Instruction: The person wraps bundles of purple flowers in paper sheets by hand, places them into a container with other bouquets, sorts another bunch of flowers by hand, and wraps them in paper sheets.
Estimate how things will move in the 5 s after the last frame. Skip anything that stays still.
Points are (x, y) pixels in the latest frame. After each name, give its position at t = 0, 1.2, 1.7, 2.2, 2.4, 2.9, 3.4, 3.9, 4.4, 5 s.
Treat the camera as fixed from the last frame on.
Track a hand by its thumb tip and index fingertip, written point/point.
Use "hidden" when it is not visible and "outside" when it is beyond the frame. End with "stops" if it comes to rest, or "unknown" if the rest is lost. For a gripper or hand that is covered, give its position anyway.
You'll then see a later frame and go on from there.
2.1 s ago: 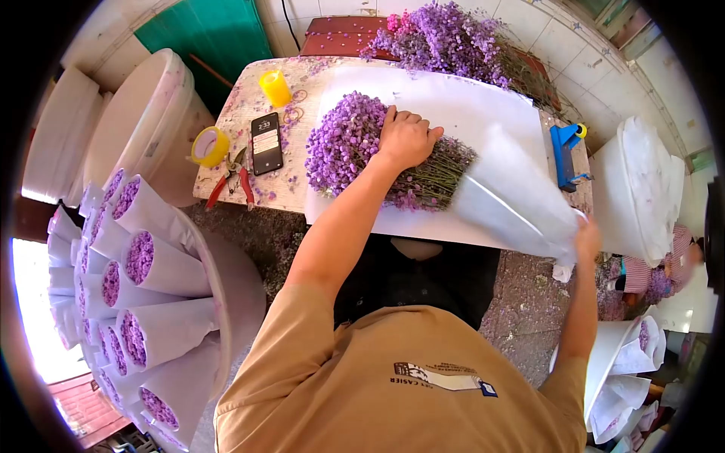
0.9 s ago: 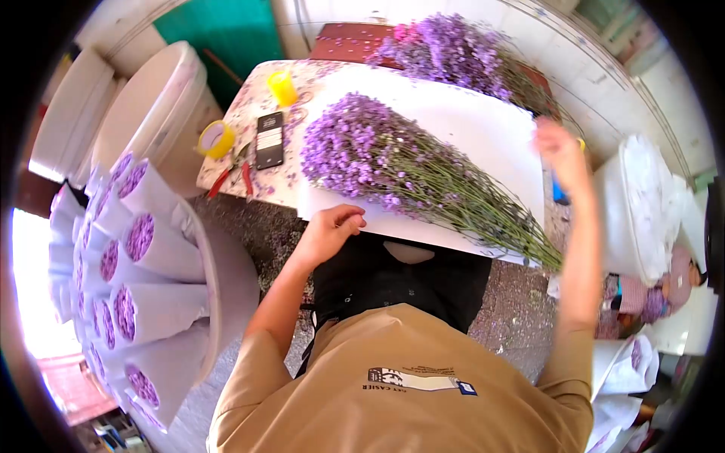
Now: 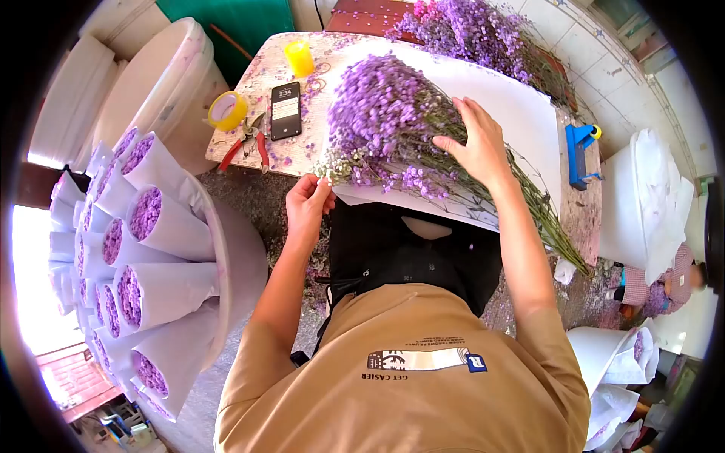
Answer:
bunch of purple flowers: (425, 142) (435, 143) (435, 143) (435, 143) (435, 143) (435, 143) (416, 137) (508, 195) (527, 205) (476, 182)
white flower sprig: (340, 171) (363, 179) (345, 171) (337, 149) (321, 147) (254, 185) hidden hidden hidden hidden
left hand: (328, 179)/(328, 188) (350, 178)/(352, 169) (420, 186)/(422, 185) (273, 123)/(281, 120) (257, 131)/(263, 129) (209, 152)/(215, 150) (373, 168)/(375, 165) (492, 259)/(494, 213) (476, 223)/(480, 202) (427, 209)/(425, 193)
right hand: (439, 135)/(460, 102) (428, 195)/(428, 191) (430, 197)/(434, 191) (427, 188)/(428, 186) (421, 190)/(422, 185) (415, 192)/(415, 184) (433, 124)/(436, 104) (533, 251)/(565, 198) (578, 247)/(591, 229) (537, 174)/(549, 157)

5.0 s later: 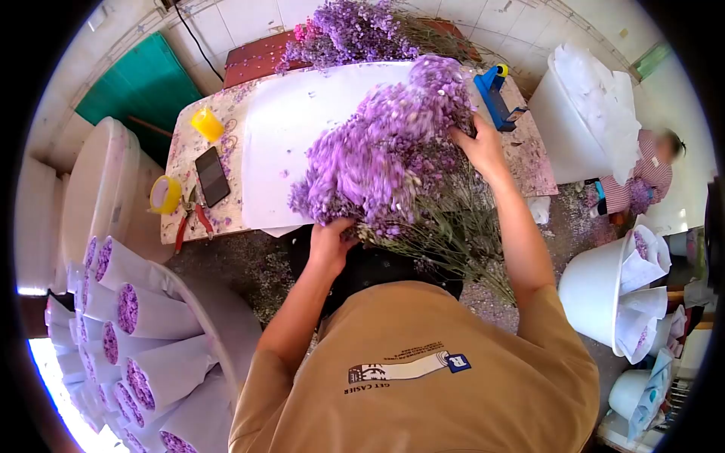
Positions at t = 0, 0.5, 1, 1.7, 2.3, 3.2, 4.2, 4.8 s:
bunch of purple flowers: (402, 170) (392, 180) (392, 180) (392, 180) (392, 180) (392, 180) (399, 174) (468, 226)
white flower sprig: hidden (383, 234) (412, 260) (402, 283) (388, 282) hidden hidden hidden
left hand: (354, 215)/(348, 201) (322, 230)/(309, 213) (398, 265)/(397, 259) (471, 306)/(476, 303) (460, 298)/(467, 286) (400, 201)/(403, 200) (376, 201)/(364, 179) (419, 255)/(423, 230)
right hand: (444, 137)/(453, 115) (421, 236)/(420, 227) (453, 268)/(456, 259) (493, 270)/(486, 286) (500, 234)/(497, 229) (413, 238)/(405, 223) (422, 156)/(413, 127) (492, 249)/(504, 226)

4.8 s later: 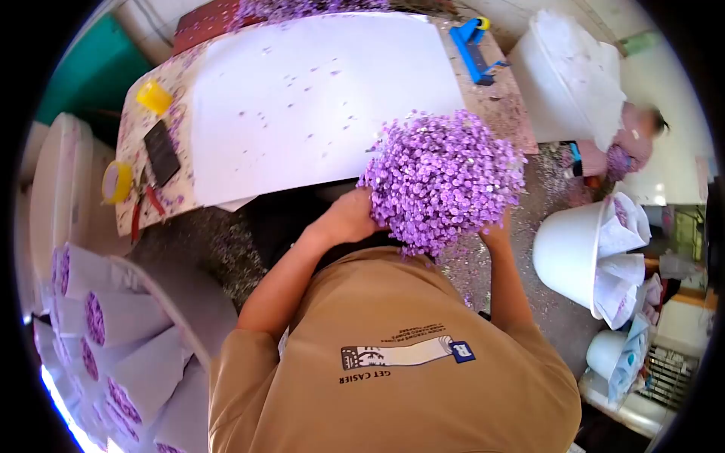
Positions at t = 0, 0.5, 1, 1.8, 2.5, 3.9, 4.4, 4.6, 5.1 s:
left hand: (390, 220)/(395, 191) (371, 186)/(366, 179) (365, 164)/(369, 161) (379, 195)/(379, 187) (381, 195)/(382, 190) (421, 132)/(417, 130) (413, 132)/(415, 133) (417, 134)/(413, 130) (421, 126)/(426, 123)

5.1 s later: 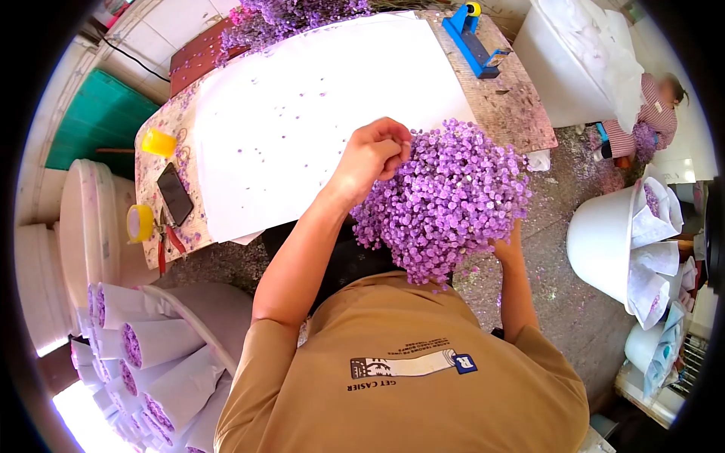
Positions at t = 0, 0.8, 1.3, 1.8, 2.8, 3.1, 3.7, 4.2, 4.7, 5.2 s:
left hand: (404, 147)/(409, 143) (400, 137)/(404, 139) (399, 140)/(400, 141) (396, 153)/(394, 150) (384, 123)/(392, 129) (389, 129)/(391, 132) (367, 149)/(373, 164) (368, 156)/(372, 156) (458, 184)/(456, 177) (473, 168)/(470, 166)

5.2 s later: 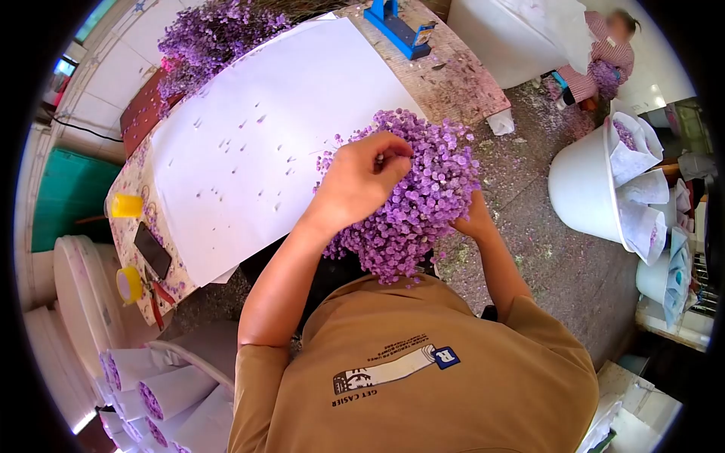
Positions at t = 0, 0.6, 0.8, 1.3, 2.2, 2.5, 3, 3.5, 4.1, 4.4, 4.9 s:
bunch of purple flowers: (408, 195) (403, 192) (404, 190) (403, 190) (393, 180) stops
left hand: (406, 157)/(404, 155) (433, 190)/(435, 183) (431, 181)/(430, 176) (436, 178)/(436, 176) (463, 198)/(463, 195) (456, 189)/(458, 182) (408, 206)/(407, 210) (420, 220)/(417, 217) (416, 248)/(418, 248) (419, 244)/(416, 244) (422, 244)/(416, 243)

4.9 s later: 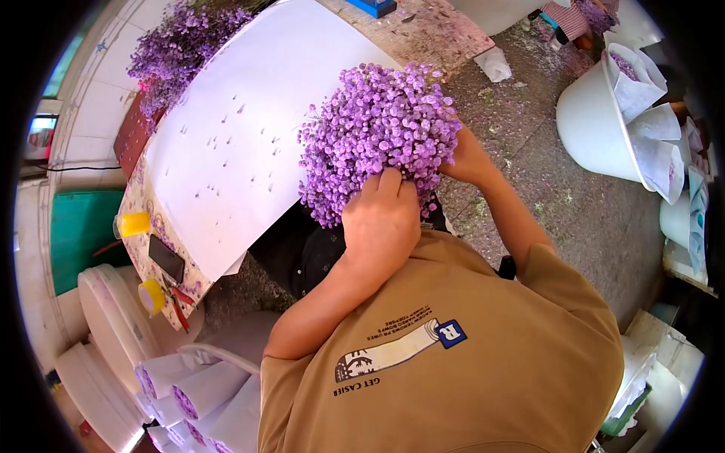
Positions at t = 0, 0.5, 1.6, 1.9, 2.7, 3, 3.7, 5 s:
bunch of purple flowers: (379, 142) (380, 150) (395, 139) (421, 111) (284, 138) (263, 143) (235, 155) (238, 149)
left hand: (413, 198)/(406, 197) (354, 240)/(354, 236) (337, 223)/(328, 213) (398, 240)/(387, 158) (245, 211)/(240, 198) (236, 209)/(226, 189) (240, 280)/(235, 266) (400, 70)/(394, 62)
right hand: (415, 153)/(419, 103) (418, 151)/(420, 103) (436, 128)/(435, 98) (471, 86)/(471, 60) (335, 119)/(332, 61) (324, 126)/(297, 75) (309, 41)/(309, 33) (388, 43)/(397, 9)

